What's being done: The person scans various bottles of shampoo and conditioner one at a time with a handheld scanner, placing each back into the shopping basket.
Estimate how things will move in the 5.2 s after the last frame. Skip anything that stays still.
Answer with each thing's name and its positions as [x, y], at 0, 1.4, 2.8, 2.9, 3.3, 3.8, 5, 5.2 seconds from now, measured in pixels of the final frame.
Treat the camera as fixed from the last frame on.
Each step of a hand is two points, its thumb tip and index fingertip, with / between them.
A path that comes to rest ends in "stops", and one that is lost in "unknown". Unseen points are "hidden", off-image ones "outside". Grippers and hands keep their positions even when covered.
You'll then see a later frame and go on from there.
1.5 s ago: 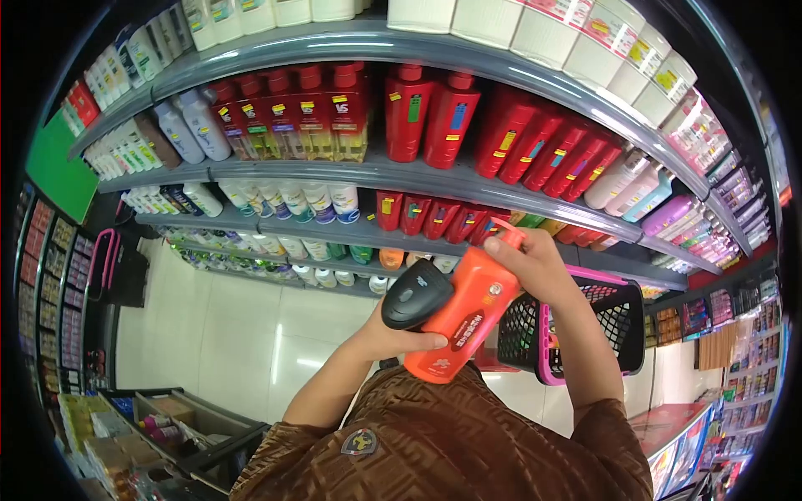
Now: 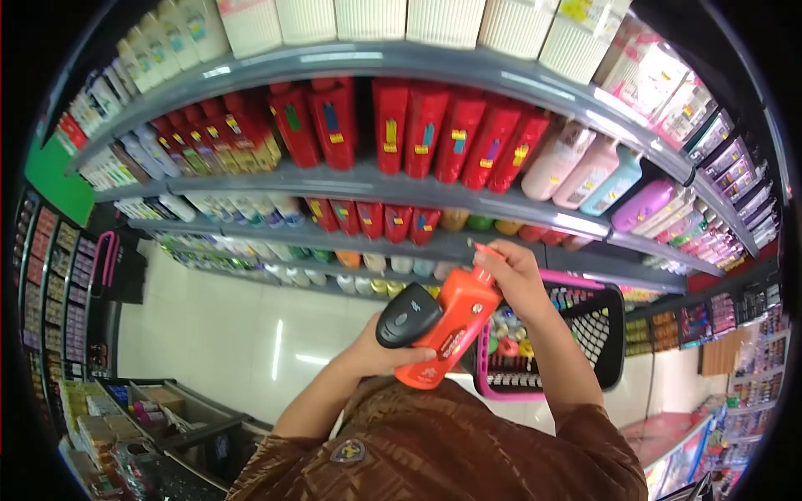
black handheld barcode scanner: [407, 316] [313, 337] [299, 323] [303, 324] [307, 324] [304, 321] [472, 362] [495, 360]
orange pump shampoo bottle: [451, 323] [450, 226] [451, 231] [450, 231] [449, 229] [449, 229] [454, 224] [454, 224]
left hand: [432, 358]/[430, 309] [329, 347]/[325, 340] [312, 336]/[314, 327] [315, 337]/[316, 328] [319, 336]/[321, 328] [316, 336]/[317, 328] [479, 380]/[473, 375] [503, 376]/[497, 375]
right hand: [478, 257]/[476, 263] [443, 203]/[460, 181] [448, 199]/[455, 181] [447, 200]/[455, 182] [447, 199]/[454, 181] [445, 201]/[455, 181] [536, 363]/[541, 359] [561, 351]/[568, 345]

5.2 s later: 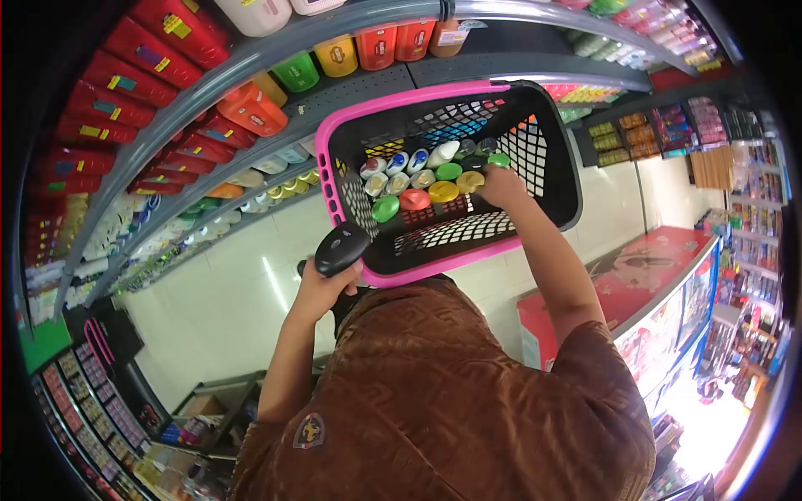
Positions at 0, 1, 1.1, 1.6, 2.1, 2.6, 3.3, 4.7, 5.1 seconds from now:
black handheld barcode scanner: [341, 249] [357, 234] [355, 233] [357, 236] [350, 238] [350, 236] [358, 237] [324, 298] [341, 307]
green pump shampoo bottle: [385, 209] [385, 209] [385, 209] [385, 209] [385, 209] [385, 209] [373, 211] [389, 226] [420, 228]
brown pump shampoo bottle: [494, 185] [493, 194] [495, 198] [502, 199] [493, 188] [492, 185] [492, 180] [492, 180] hidden
left hand: [360, 266]/[356, 265] [370, 246]/[368, 245] [368, 246]/[369, 246] [370, 249]/[370, 251] [364, 246]/[364, 246] [365, 245]/[364, 245] [368, 250]/[370, 242] [365, 291]/[331, 251] [359, 344]/[347, 304]
right hand: [479, 186]/[490, 176] [500, 187]/[507, 190] [504, 192]/[512, 194] [512, 196]/[521, 199] [496, 191]/[505, 191] [473, 181]/[477, 169] [388, 211]/[390, 204] [452, 158]/[408, 167] [464, 155]/[397, 159]

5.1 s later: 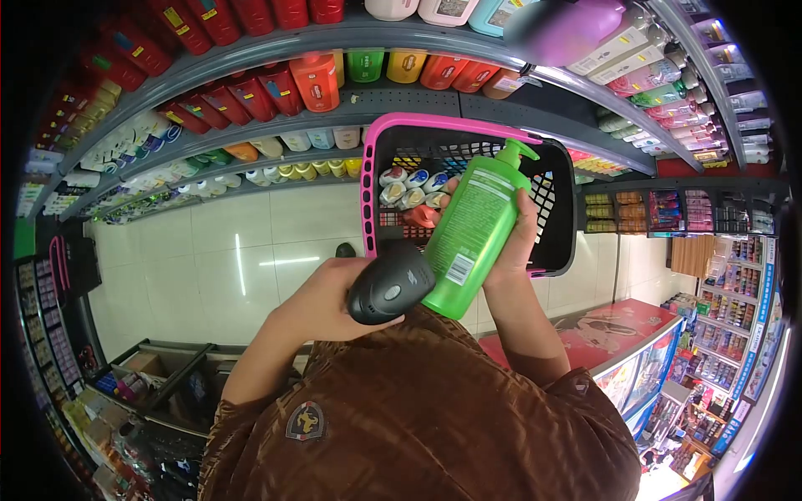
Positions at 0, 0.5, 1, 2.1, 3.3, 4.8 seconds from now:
black handheld barcode scanner: [391, 283] [372, 310] [363, 226] [320, 236] [247, 278] [248, 260]
green pump shampoo bottle: [474, 234] [462, 227] [457, 223] [411, 235] [354, 78] [350, 81]
left hand: [399, 321]/[398, 282] [352, 335]/[374, 304] [398, 295]/[384, 228] [349, 292]/[342, 232] [272, 285]/[273, 278] [272, 271]/[273, 267]
right hand: [528, 188]/[468, 173] [500, 200]/[460, 157] [519, 175]/[480, 165] [490, 175]/[477, 187] [351, 38]/[368, 23] [342, 79]/[361, 58]

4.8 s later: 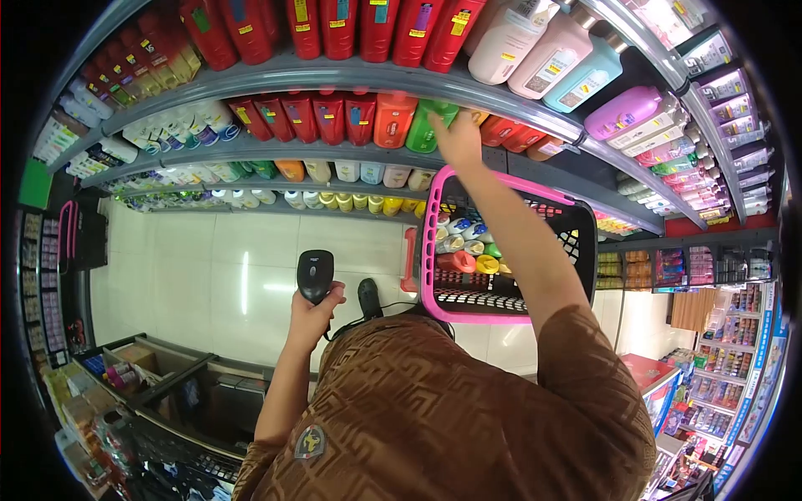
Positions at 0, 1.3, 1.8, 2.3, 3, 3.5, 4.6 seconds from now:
black handheld barcode scanner: [315, 274] [564, 294] [560, 288] [560, 283] [590, 279] [607, 290] [604, 295]
orange pump shampoo bottle: [459, 262] [459, 262] [466, 266] [492, 281] [561, 282] [563, 275] [532, 281]
left hand: [339, 290]/[338, 286] [460, 219]/[457, 209] [469, 268]/[468, 257] [504, 288]/[500, 276] [589, 226]/[572, 230] [588, 276]/[578, 252] [549, 263]/[572, 257]
right hand: [427, 124]/[444, 108] [553, 309]/[554, 306] [553, 306]/[552, 303] [555, 303]/[552, 302] [585, 318]/[572, 291] [589, 330]/[585, 297] [582, 314]/[578, 290]

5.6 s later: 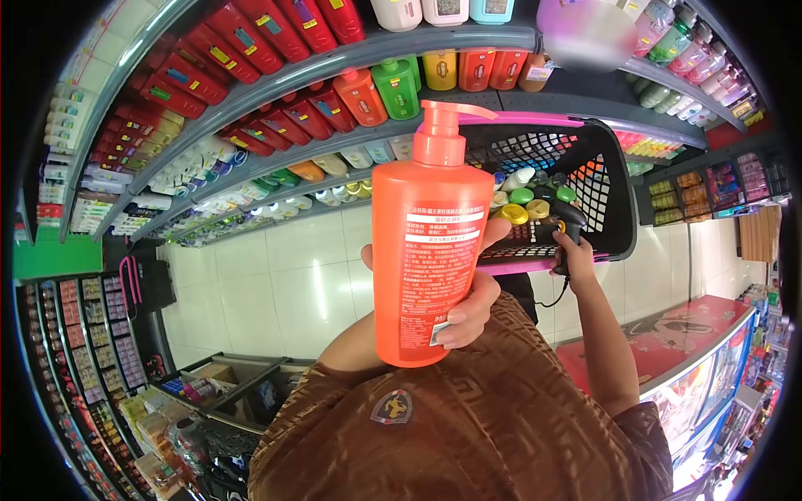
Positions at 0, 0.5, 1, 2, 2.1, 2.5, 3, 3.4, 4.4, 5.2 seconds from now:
orange pump shampoo bottle: [429, 257] [453, 258] [458, 267] [423, 267] [419, 270] [404, 268] [410, 258] [412, 257] [436, 250] [497, 225]
left hand: [360, 249]/[509, 219] [380, 247]/[529, 221] [384, 257]/[531, 230] [358, 263]/[498, 234] [360, 263]/[491, 234] [336, 267]/[480, 227] [342, 257]/[485, 218] [343, 256]/[487, 218] [368, 244]/[508, 212] [427, 219]/[560, 188]

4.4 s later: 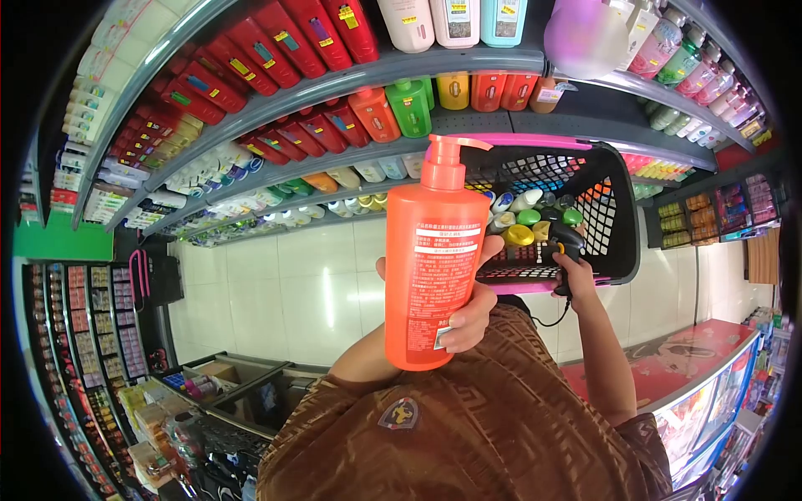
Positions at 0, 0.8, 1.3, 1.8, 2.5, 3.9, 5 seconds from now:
orange pump shampoo bottle: [432, 271] [490, 251] [509, 244] [512, 242] [516, 242] [481, 233] [473, 233]
left hand: [370, 262]/[503, 238] [425, 242]/[554, 216] [448, 235]/[567, 212] [449, 234]/[570, 209] [455, 233]/[572, 210] [422, 220]/[545, 202] [412, 221]/[539, 202]

